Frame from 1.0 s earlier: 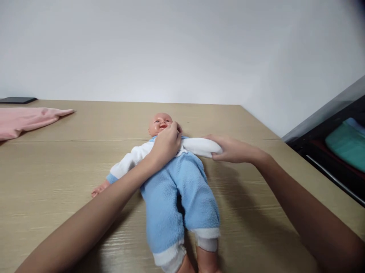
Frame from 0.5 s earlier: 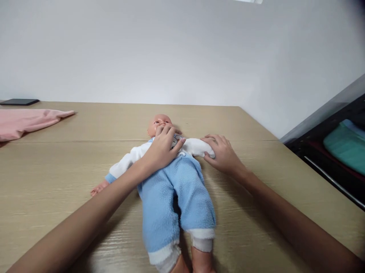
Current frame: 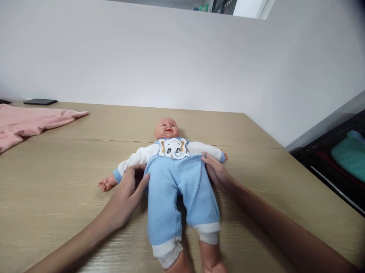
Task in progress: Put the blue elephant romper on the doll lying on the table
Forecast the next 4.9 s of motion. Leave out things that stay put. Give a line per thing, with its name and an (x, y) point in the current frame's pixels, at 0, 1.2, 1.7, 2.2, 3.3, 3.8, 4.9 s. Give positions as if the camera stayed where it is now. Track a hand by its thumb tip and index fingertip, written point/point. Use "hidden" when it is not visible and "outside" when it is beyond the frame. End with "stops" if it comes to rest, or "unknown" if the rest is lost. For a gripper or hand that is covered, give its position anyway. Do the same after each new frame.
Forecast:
left hand: (148, 174)/(147, 169) (154, 192)/(148, 173) outside/(170, 229) unknown
right hand: (200, 155)/(196, 158) (197, 154)/(198, 158) (197, 156)/(196, 160) (201, 157)/(202, 155) (218, 249)/(218, 223) (224, 234)/(214, 232) unknown

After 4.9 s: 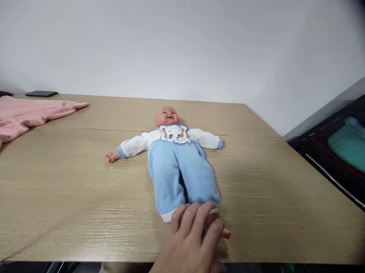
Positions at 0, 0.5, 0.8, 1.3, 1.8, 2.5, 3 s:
baby doll in blue elephant romper: (176, 156) (177, 157) (175, 155) (174, 154) (175, 155) (175, 145) hidden
left hand: (230, 262)/(222, 226) (174, 243)/(162, 203) (167, 238)/(161, 205) (173, 250)/(164, 201) (207, 148)/(210, 135) (207, 105)/(203, 102) unknown

